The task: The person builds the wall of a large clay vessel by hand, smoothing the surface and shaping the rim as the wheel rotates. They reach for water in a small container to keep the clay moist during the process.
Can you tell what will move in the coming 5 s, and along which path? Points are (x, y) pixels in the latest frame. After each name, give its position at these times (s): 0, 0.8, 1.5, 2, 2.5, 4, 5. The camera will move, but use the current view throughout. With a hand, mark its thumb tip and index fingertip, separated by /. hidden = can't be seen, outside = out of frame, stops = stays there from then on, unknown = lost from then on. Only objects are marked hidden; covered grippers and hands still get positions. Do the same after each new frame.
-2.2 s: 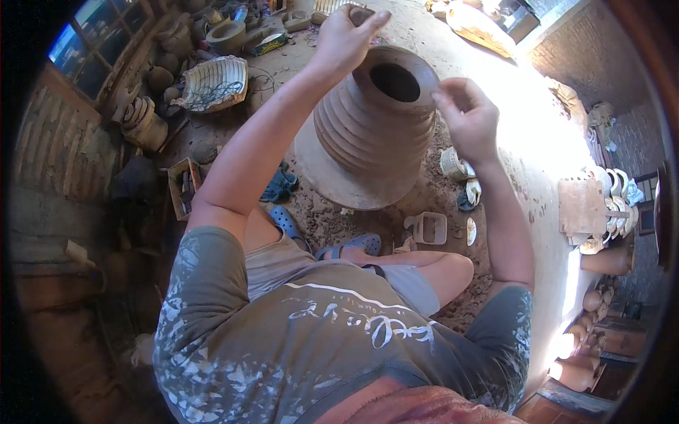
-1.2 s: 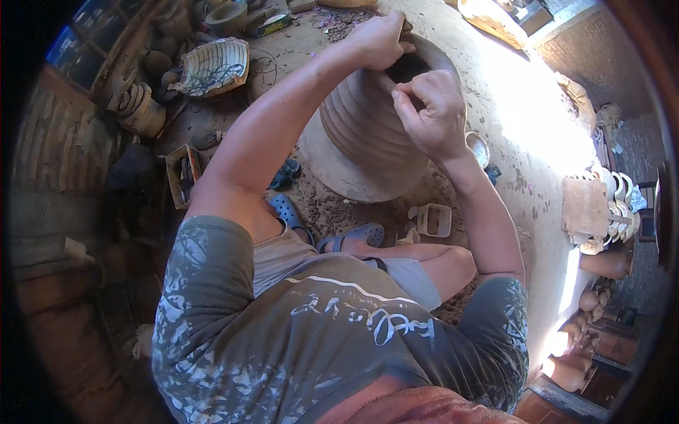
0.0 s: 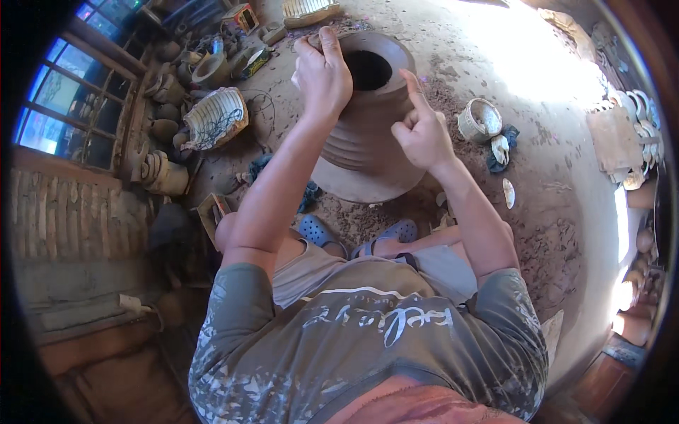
large ribbed clay vessel: (369, 109) (364, 107) (357, 113) (366, 101) (366, 97) (354, 116) (365, 107)
round pottery wheel: (367, 164) (370, 158) (379, 158) (395, 150) (390, 145) (360, 164) (366, 155)
small lump of clay: (316, 42) (329, 37) (324, 37) (331, 42) (326, 37) (324, 39) (334, 31)
left hand: (328, 28)/(308, 41) (341, 42)/(325, 33) (341, 41)/(319, 30) (350, 44)/(320, 33) (343, 45)/(325, 33) (339, 44)/(309, 39) (353, 44)/(342, 22)
right hand: (401, 125)/(406, 70) (420, 92)/(415, 93) (399, 74)/(386, 73) (372, 101)/(372, 84) (344, 150)/(346, 134) (353, 110)/(351, 104) (420, 93)/(417, 89)

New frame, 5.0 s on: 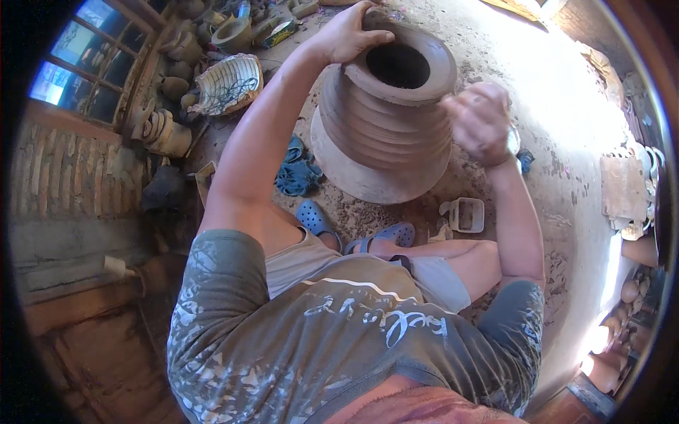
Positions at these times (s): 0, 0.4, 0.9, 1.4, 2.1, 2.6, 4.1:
large ribbed clay vessel: (388, 104) (392, 103) (396, 108) (402, 115) (401, 104) (387, 101) (377, 106)
round pottery wheel: (380, 154) (381, 155) (382, 158) (380, 160) (379, 163) (355, 151) (356, 161)
small lump of clay: (372, 18) (369, 31) (373, 46) (400, 57) (386, 87) (410, 181) (334, 16)
left hand: (391, 36)/(382, 11) (386, 35)/(376, 27) (387, 50)/(381, 43) (410, 60)/(396, 47) (401, 91)/(405, 91) (417, 178)/(416, 190) (341, 15)/(331, 14)
right hand: (453, 105)/(451, 100) (463, 80)/(464, 78) (462, 89)/(459, 85) (457, 104)/(459, 102) (419, 145)/(432, 134) (414, 195)/(409, 171) (406, 127)/(411, 122)

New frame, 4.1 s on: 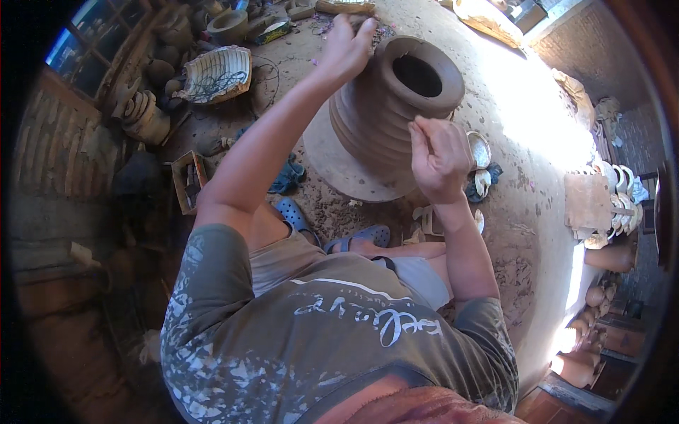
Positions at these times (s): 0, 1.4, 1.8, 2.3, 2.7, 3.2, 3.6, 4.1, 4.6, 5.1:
large ribbed clay vessel: (390, 106) (399, 110) (403, 103) (406, 110) (403, 112) (416, 112) (415, 111) (399, 110) stops
round pottery wheel: (363, 154) (378, 153) (385, 153) (388, 157) (390, 156) (397, 161) (396, 163) (381, 160) (385, 158) (388, 155)
small lump of clay: (359, 21) (415, 32) (396, 30) (409, 48) (423, 56) (424, 62) (396, 39) (370, 28) (381, 25) (392, 25)
left hand: (369, 21)/(354, 19) (421, 38)/(410, 30) (408, 38)/(393, 24) (420, 55)/(402, 41) (435, 66)/(415, 50) (436, 72)/(416, 55) (408, 47)/(398, 34) (383, 24)/(377, 23) (389, 24)/(374, 21) (401, 27)/(396, 22)
right hand: (415, 127)/(422, 123) (462, 118)/(465, 112) (465, 94)/(464, 91) (458, 93)/(453, 89) (449, 112)/(452, 113) (431, 148)/(436, 162) (439, 157)/(440, 150) (439, 136)/(443, 133) (411, 100)/(413, 97) (428, 112)/(430, 104)

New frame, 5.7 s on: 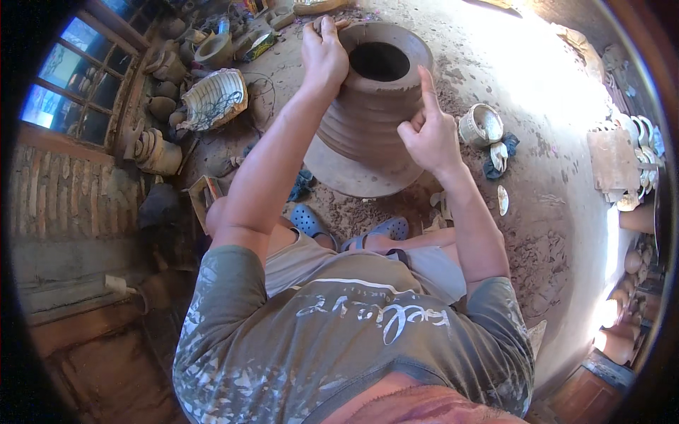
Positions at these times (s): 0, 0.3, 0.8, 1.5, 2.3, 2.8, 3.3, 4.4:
round pottery wheel: (365, 156) (363, 158) (360, 153) (368, 152) (352, 164) (352, 164) (352, 164) (348, 152)
small lump of clay: (319, 25) (316, 38) (296, 54) (305, 62) (393, 174) (404, 175) (300, 50) (343, 18)
left hand: (328, 18)/(325, 21) (319, 32)/(316, 33) (301, 49)/(304, 45) (315, 63)/(318, 61) (401, 156)/(408, 169) (412, 171)/(404, 186) (327, 46)/(325, 55) (358, 23)/(351, 19)
right hand: (409, 124)/(426, 68) (390, 132)/(418, 72) (375, 128)/(365, 116) (457, 178)/(456, 162) (406, 189)/(410, 164) (415, 183)/(414, 167) (413, 125)/(417, 119) (407, 94)/(407, 89)

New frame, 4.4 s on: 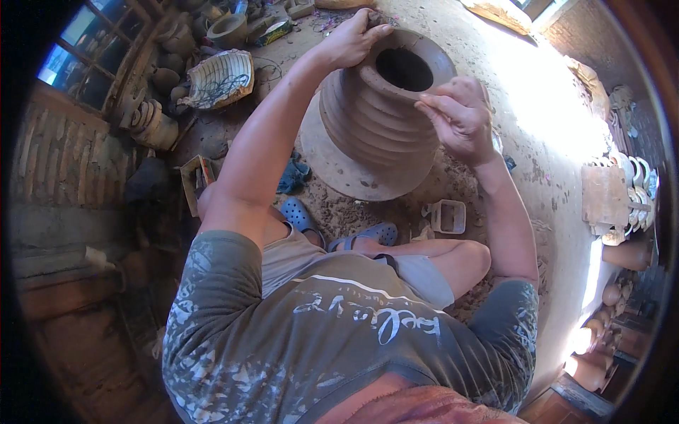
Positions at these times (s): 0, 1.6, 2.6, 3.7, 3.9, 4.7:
round pottery wheel: (366, 154) (350, 151) (341, 151) (349, 154) (350, 150) (361, 152)
small lump of clay: (373, 19) (324, 79) (331, 73) (319, 50) (330, 67) (336, 54)
left hand: (388, 27)/(380, 21) (334, 76)/(328, 69) (343, 71)/(329, 67) (332, 49)/(315, 45) (344, 66)/(327, 58) (348, 54)/(342, 51)
right hand: (426, 105)/(427, 101) (440, 116)/(446, 109) (373, 82)/(390, 72) (443, 83)/(432, 82) (418, 60)/(382, 36) (432, 83)/(381, 85)

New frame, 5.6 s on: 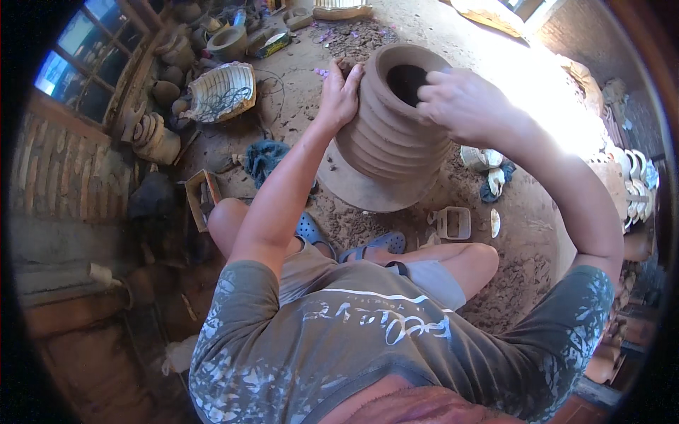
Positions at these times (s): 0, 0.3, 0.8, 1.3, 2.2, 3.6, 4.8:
large ribbed clay vessel: (395, 117) (401, 116) (398, 112) (395, 108) (414, 110) (400, 111) (397, 112)
round pottery wheel: (377, 167) (378, 166) (374, 159) (367, 158) (390, 154) (398, 166) (391, 170)
small lump of clay: (346, 66) (341, 76) (382, 145) (416, 167) (424, 180) hidden hidden
left hand: (359, 67)/(350, 62) (356, 73)/(339, 68) (396, 150)/(363, 121) (421, 174)/(420, 154) (431, 188)/(418, 190) (361, 78)/(328, 51) (364, 75)/(357, 53)
right hand: (430, 111)/(438, 109) (472, 119)/(482, 124) (465, 113)/(464, 107) (450, 122)/(455, 121) (431, 197)/(431, 179) (487, 294)/(487, 295) (480, 303)/(488, 304)

